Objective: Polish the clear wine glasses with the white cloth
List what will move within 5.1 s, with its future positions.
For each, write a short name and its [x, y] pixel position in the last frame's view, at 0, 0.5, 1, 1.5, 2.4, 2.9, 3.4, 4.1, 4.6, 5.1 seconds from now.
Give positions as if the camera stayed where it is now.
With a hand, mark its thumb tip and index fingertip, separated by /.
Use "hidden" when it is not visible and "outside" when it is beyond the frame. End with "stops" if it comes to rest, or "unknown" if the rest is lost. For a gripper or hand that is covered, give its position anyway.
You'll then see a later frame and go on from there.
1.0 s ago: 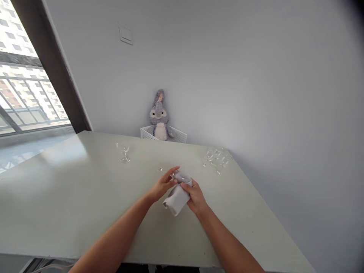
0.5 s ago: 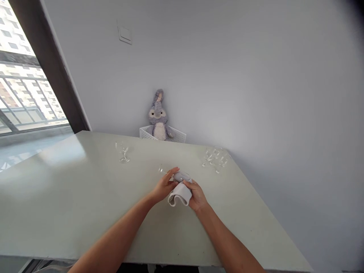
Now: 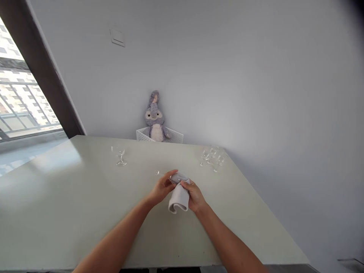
white cloth: [179, 196] [179, 193] [178, 198] [177, 192] [178, 174] [182, 180] [185, 174] [176, 187] [176, 189] [179, 173]
clear wine glass: [174, 178] [175, 177] [174, 178] [177, 176] [174, 178] [179, 177] [179, 180] [179, 174] [169, 178] [164, 174]
left hand: [177, 184]/[178, 171] [177, 183]/[177, 171] [177, 183]/[177, 171] [172, 180]/[175, 175] [170, 182]/[168, 182] [175, 181]/[171, 169] [177, 188]/[176, 182] [176, 181]/[174, 172] [174, 179]/[171, 172] [166, 172]/[160, 168]
right hand: [181, 181]/[178, 177] [182, 179]/[180, 176] [182, 181]/[178, 178] [182, 179]/[181, 180] [174, 189]/[169, 178] [191, 172]/[184, 168] [177, 182]/[172, 176] [177, 184]/[174, 177] [176, 186]/[176, 185] [175, 187]/[171, 176]

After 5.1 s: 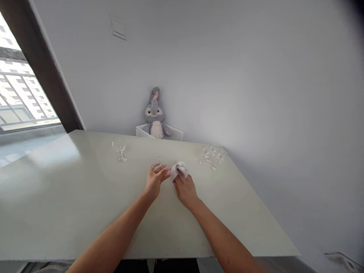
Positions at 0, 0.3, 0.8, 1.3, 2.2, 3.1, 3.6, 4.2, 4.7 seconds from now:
white cloth: [179, 170] [182, 180] [174, 199] [174, 199] [174, 199] [169, 201] [170, 201] [171, 203] [184, 191]
clear wine glass: [165, 170] [172, 173] [165, 171] [200, 167] [209, 160] stops
clear wine glass: [120, 151] [120, 151] [120, 151] [120, 151] [120, 151] [120, 151] [119, 151] [160, 163] [159, 166]
left hand: [167, 168]/[160, 164] [177, 178]/[167, 166] [172, 176]/[161, 164] [182, 189]/[183, 175] [181, 191]/[185, 188] [120, 157]/[122, 156] [110, 148]/[119, 147] [154, 160]/[158, 159] [159, 164]/[158, 160]
right hand: [175, 183]/[171, 173] [179, 178]/[179, 175] [176, 183]/[171, 176] [191, 171]/[188, 172] [205, 167]/[203, 167] [177, 180]/[175, 183] [177, 179]/[176, 182] [177, 180]/[176, 181] [191, 168]/[192, 170]

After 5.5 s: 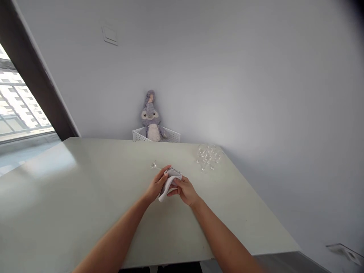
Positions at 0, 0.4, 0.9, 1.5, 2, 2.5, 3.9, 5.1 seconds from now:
white cloth: [169, 184] [169, 188] [169, 187] [166, 187] [168, 191] [169, 191] [172, 183] [171, 173]
left hand: [168, 174]/[171, 166] [169, 176]/[170, 166] [168, 177]/[170, 165] [165, 172]/[167, 172] [166, 175]/[167, 166] [168, 176]/[170, 168] [166, 176]/[169, 169] [160, 179]/[162, 180]
right hand: [175, 178]/[170, 177] [173, 180]/[169, 181] [174, 180]/[169, 177] [168, 189]/[163, 178] [170, 184]/[167, 182] [172, 182]/[169, 180] [177, 174]/[174, 176] [169, 187]/[164, 178]

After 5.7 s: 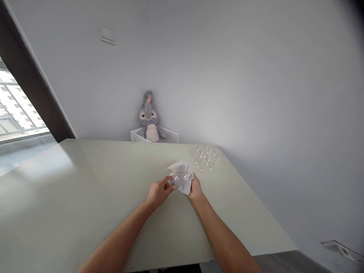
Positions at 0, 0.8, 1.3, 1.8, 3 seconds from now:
white cloth: [181, 176] [175, 185] [173, 180] [168, 189] [163, 202]
clear wine glass: [178, 180] [176, 170] [163, 177] [160, 174] [174, 184]
left hand: [174, 187]/[173, 179] [169, 178]/[170, 170] [167, 176]/[163, 169] [164, 176]/[164, 169] [177, 192]/[170, 175]
right hand: [186, 168]/[181, 172] [174, 179]/[172, 179] [171, 186]/[169, 182] [172, 186]/[166, 185] [166, 185]/[165, 186]

